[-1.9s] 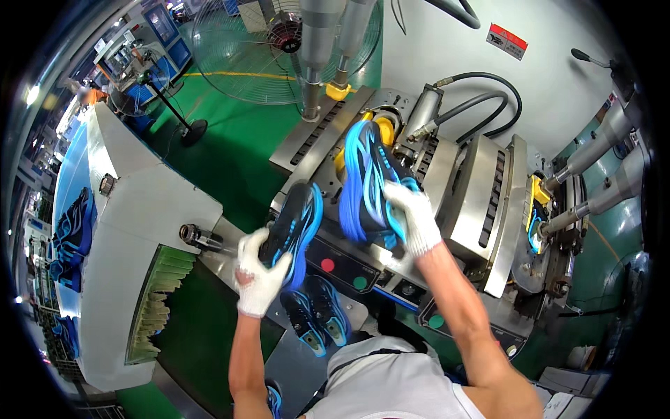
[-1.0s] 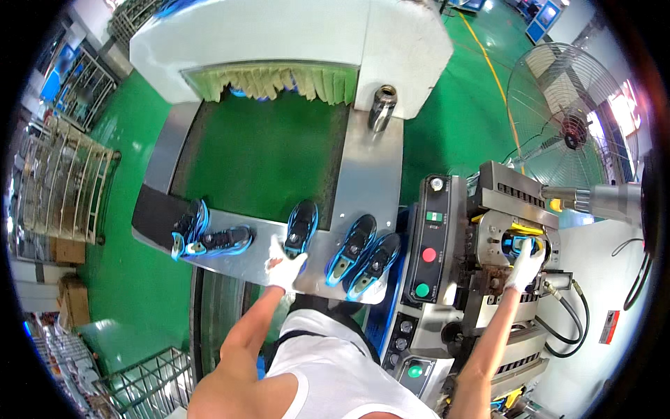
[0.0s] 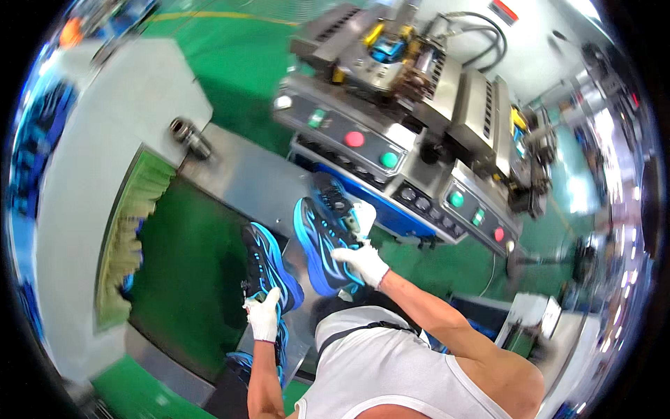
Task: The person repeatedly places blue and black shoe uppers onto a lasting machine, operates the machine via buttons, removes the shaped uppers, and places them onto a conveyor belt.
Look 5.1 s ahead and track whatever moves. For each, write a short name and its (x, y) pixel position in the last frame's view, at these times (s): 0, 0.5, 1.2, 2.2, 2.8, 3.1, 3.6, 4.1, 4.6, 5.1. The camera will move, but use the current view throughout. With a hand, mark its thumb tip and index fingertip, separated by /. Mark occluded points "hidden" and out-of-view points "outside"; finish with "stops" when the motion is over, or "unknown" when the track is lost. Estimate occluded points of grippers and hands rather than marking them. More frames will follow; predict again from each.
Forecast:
black and blue sneaker: (270, 267) (482, 298) (534, 342) hidden hidden hidden (541, 349) (541, 349) (541, 349) hidden
black and blue sneaker: (326, 247) (491, 324) (520, 382) hidden hidden hidden (518, 390) (518, 390) (518, 390) hidden
black and blue sneaker: (518, 138) (518, 138) (518, 138) (518, 138) (518, 138) (518, 138) (518, 138) (491, 142) (500, 159) (290, 265)
black and blue sneaker: hidden hidden hidden (126, 276) (148, 277) (258, 265) (487, 232) (500, 268) (515, 170) (484, 142)
left hand: (278, 293)/(259, 288) (451, 311)/(445, 289) (526, 345)/(532, 335) (147, 273)/(135, 267) (152, 283)/(148, 283) (276, 272)/(270, 268) (493, 158)/(494, 136) (491, 144)/(481, 128) (478, 172)/(473, 140) (293, 272)/(259, 268)
right hand: (334, 256)/(334, 247) (485, 337)/(483, 335) (524, 379)/(527, 389) (353, 213)/(362, 191) (330, 233)/(340, 199) (307, 285)/(297, 252) (488, 264)/(483, 246) (495, 295)/(492, 300) (522, 179)/(519, 179) (487, 139)/(491, 145)

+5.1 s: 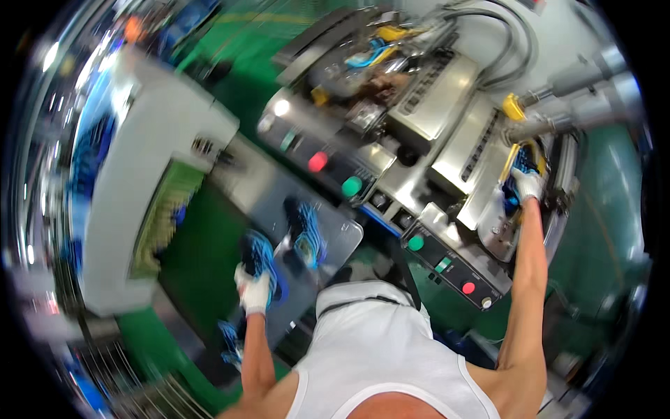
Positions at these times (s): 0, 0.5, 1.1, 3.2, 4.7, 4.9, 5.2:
black and blue sneaker: (368, 52) (368, 52) (368, 52) (368, 52) (251, 278) (260, 265) (264, 271)
black and blue sneaker: (263, 266) (286, 236) (288, 246) stops
black and blue sneaker: (520, 174) (545, 177) stops
black and blue sneaker: (180, 215) (180, 215) (195, 194) (444, 191) (381, 82) (398, 72) (372, 73)
left hand: (268, 272)/(245, 261) (314, 256)/(290, 243) (185, 196)/(181, 191) (353, 98)/(352, 78) (260, 288)/(240, 285) (277, 276)/(254, 281) (284, 277)/(272, 285)
right hand: (519, 171)/(526, 180) (423, 256)/(434, 224) (430, 321)/(454, 311) (466, 237)/(460, 214) (373, 75)/(376, 76) (384, 62)/(388, 64) (350, 143)/(359, 105)

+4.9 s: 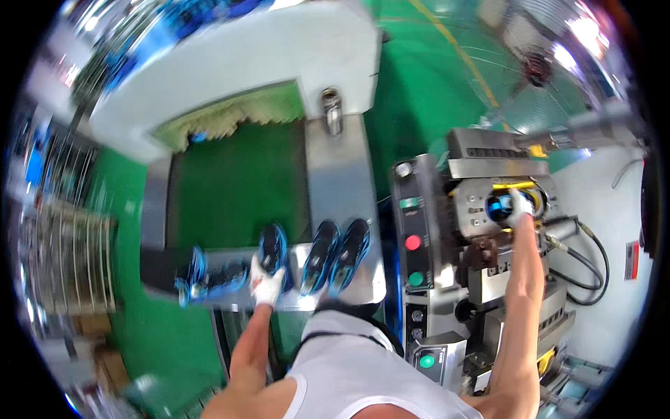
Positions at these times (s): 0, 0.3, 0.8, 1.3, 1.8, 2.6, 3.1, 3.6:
black and blue sneaker: (273, 251) (268, 258) (260, 261) (264, 262) outside outside outside outside
black and blue sneaker: (319, 257) (319, 257) (319, 257) (303, 293) outside outside stops
left hand: (281, 273)/(255, 259) (284, 277)/(267, 272) (263, 280)/(257, 273) (254, 287)/(245, 264) (316, 412)/(342, 406) outside unknown
right hand: (508, 189)/(508, 191) (449, 248)/(482, 229) (320, 275)/(345, 254) (301, 307)/(329, 304) outside outside unknown

